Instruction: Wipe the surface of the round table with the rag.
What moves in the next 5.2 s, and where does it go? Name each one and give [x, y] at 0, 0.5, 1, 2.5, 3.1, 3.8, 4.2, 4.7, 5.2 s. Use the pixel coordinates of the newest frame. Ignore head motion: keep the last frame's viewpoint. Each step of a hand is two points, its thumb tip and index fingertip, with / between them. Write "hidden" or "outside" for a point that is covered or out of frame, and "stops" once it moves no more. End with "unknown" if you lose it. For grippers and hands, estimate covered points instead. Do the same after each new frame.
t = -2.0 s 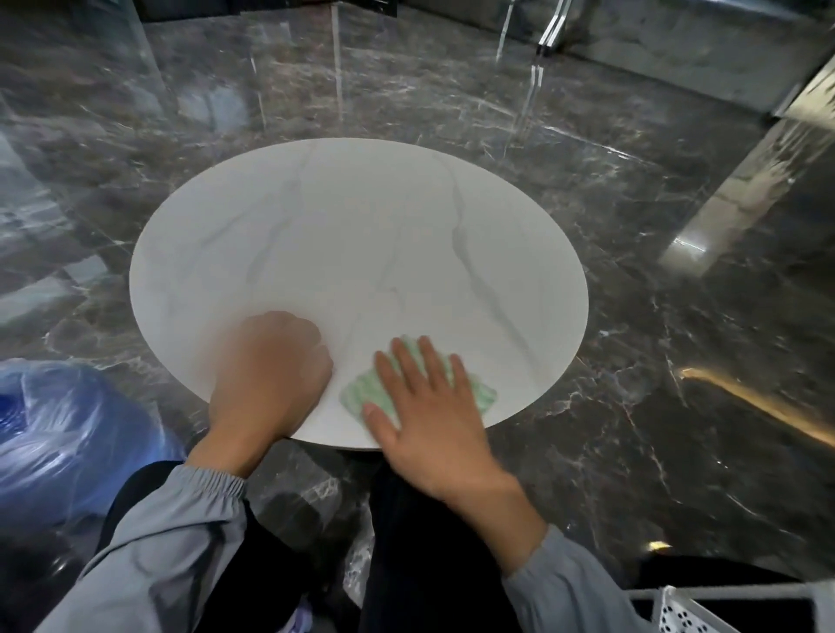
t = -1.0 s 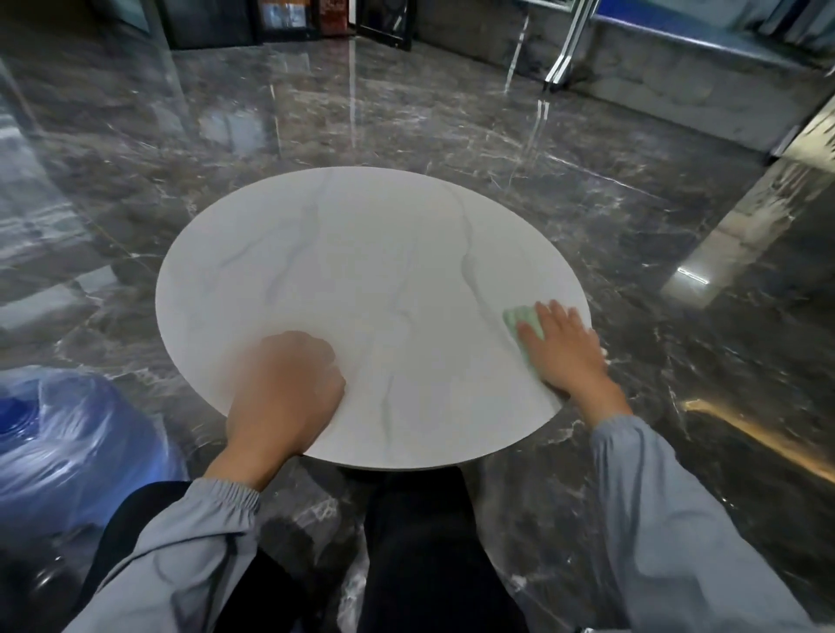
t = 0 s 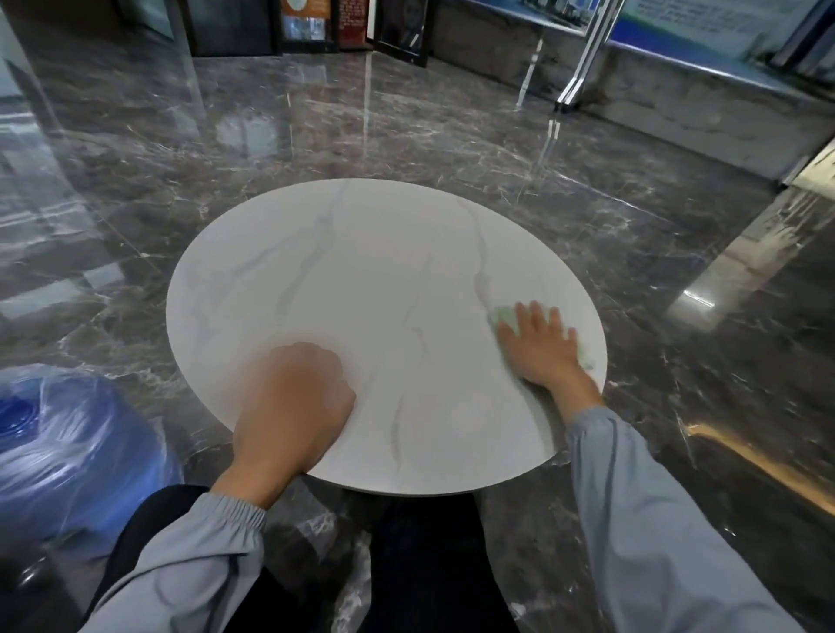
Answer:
green and white striped rag: [536, 339] [496, 332] [469, 311] [492, 284] [442, 268] [511, 275] [555, 275] [339, 295] [387, 293]
left hand: [338, 383]/[333, 377] [334, 386]/[330, 379] [335, 386]/[332, 378] [334, 384]/[329, 382] [337, 384]/[330, 383] [333, 386]/[328, 384] [334, 386]/[330, 384] [330, 378]/[327, 380] [243, 373]/[242, 366]
right hand: [504, 323]/[521, 304] [475, 321]/[483, 298] [440, 306]/[453, 283] [471, 273]/[486, 263] [412, 263]/[425, 247] [493, 260]/[511, 257] [535, 261]/[561, 261] [306, 307]/[309, 276] [356, 292]/[365, 268]

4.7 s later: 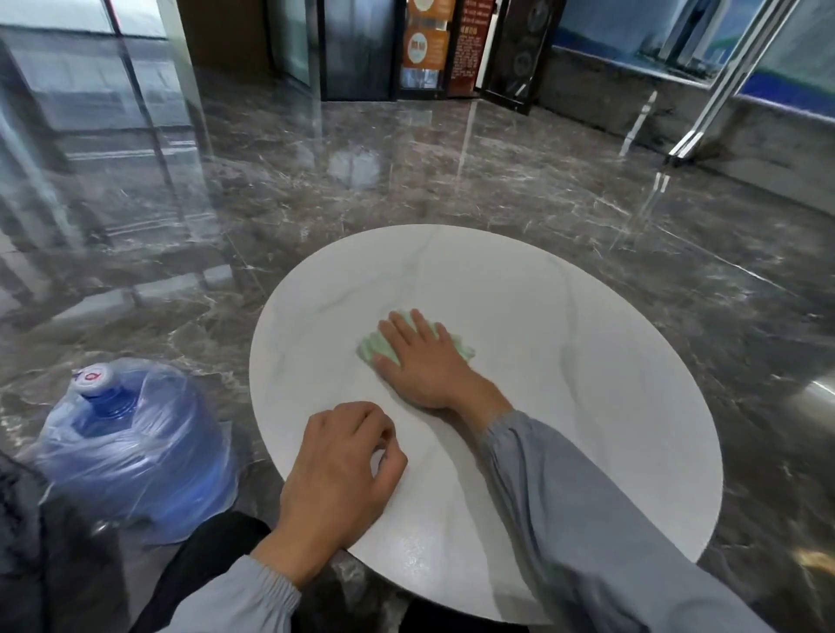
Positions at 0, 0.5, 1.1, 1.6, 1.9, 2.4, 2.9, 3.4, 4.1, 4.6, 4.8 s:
green and white striped rag: [412, 347] [462, 353] [324, 419] [362, 329] [314, 398] [305, 322] [379, 399] [567, 354] [380, 296] [588, 318] [632, 331]
left hand: [390, 443]/[386, 444] [307, 425]/[307, 417] [252, 390]/[252, 372] [251, 360]/[247, 348] [243, 331]/[248, 328] [245, 333]/[246, 331] [316, 351]/[307, 341] [397, 374]/[387, 360] [398, 381]/[388, 365] stops
right hand: [379, 356]/[386, 322] [431, 347]/[443, 321] [277, 440]/[279, 385] [327, 329]/[336, 300] [281, 421]/[277, 369] [266, 327]/[275, 298] [345, 409]/[348, 363] [545, 341]/[563, 326] [350, 296]/[363, 273] [569, 301]/[600, 299] [613, 317]/[640, 325]

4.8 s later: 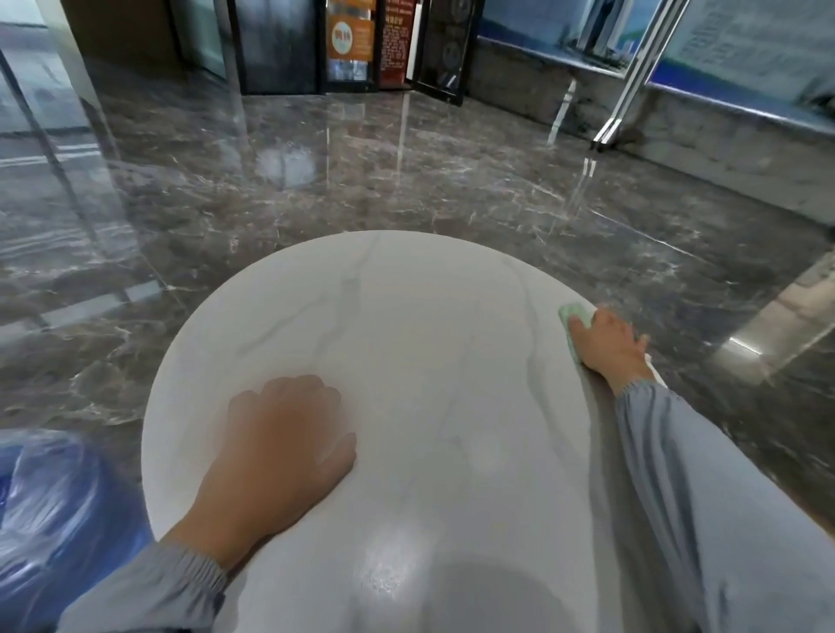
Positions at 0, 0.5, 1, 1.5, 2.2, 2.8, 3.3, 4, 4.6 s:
green and white striped rag: [595, 333] [346, 293] [520, 296] [417, 264] [495, 268] [283, 276] [311, 302] [230, 384] [299, 609]
left hand: [347, 438]/[333, 414] [346, 439]/[330, 415] [345, 438]/[332, 414] [347, 439]/[333, 413] [347, 441]/[333, 415] [351, 433]/[334, 408] [337, 421]/[322, 421] [132, 454]/[133, 460] [156, 467]/[149, 473]
right hand: [575, 320]/[601, 325] [314, 300]/[326, 277] [505, 284]/[521, 289] [391, 260]/[404, 246] [478, 258]/[497, 259] [252, 287]/[254, 263] [274, 308]/[284, 280] [185, 401]/[192, 356] outside/[225, 569]

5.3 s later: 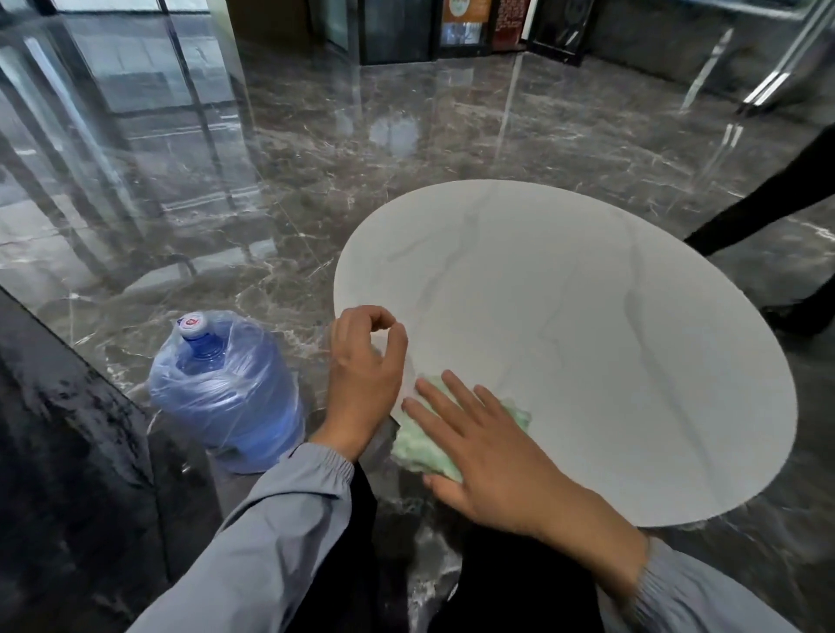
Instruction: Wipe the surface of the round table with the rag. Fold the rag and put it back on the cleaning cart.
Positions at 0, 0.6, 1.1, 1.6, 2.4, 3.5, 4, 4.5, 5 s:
green and white striped rag: [454, 432] [515, 460] [623, 434] [635, 444] [667, 455] [701, 413] [654, 409] [542, 421] [556, 427]
left hand: [396, 328]/[394, 326] [439, 351]/[435, 342] [462, 368]/[460, 363] [459, 368]/[458, 364] [458, 370]/[457, 365] [463, 370]/[457, 365] [465, 373]/[459, 366] [469, 374]/[462, 370] [518, 390]/[504, 391]
right hand: [425, 473]/[410, 397] [489, 505]/[477, 420] [581, 431]/[591, 380] [615, 428]/[617, 384] [628, 439]/[636, 396] [666, 390]/[684, 362] [616, 392]/[641, 359] [553, 405]/[564, 363] [614, 418]/[615, 422]

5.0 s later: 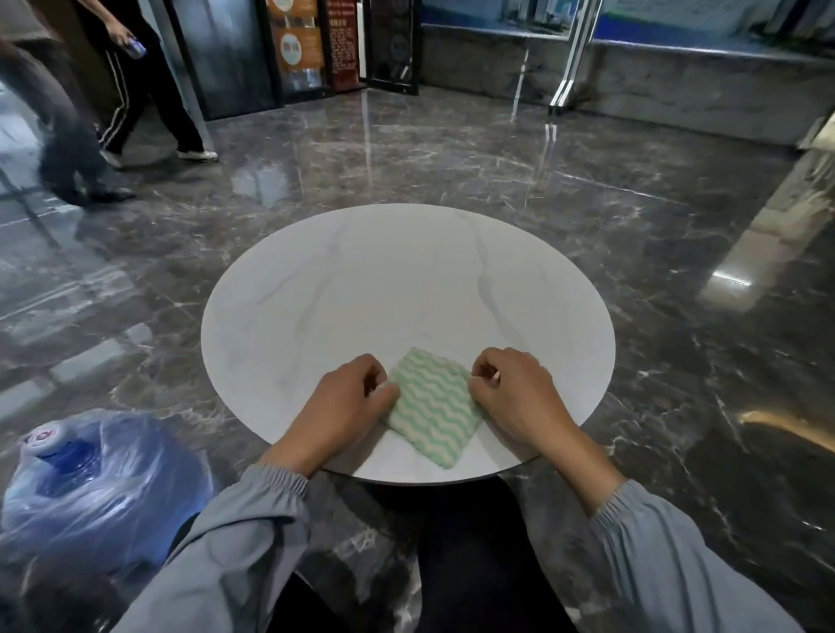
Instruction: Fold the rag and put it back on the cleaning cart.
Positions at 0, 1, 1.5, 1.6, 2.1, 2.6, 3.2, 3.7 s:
green and white striped rag: [433, 406] [438, 374] [438, 365] [436, 366] [438, 325] [624, 155] outside outside
left hand: [394, 385]/[381, 390] [405, 342]/[410, 310] [405, 336]/[404, 341] [399, 332]/[399, 338] [407, 287]/[410, 302] [593, 103]/[592, 128] outside outside
right hand: [476, 382]/[477, 385] [462, 347]/[458, 347] [477, 322]/[468, 332] [474, 325]/[469, 334] [475, 300]/[470, 301] [681, 148]/[680, 154] outside unknown

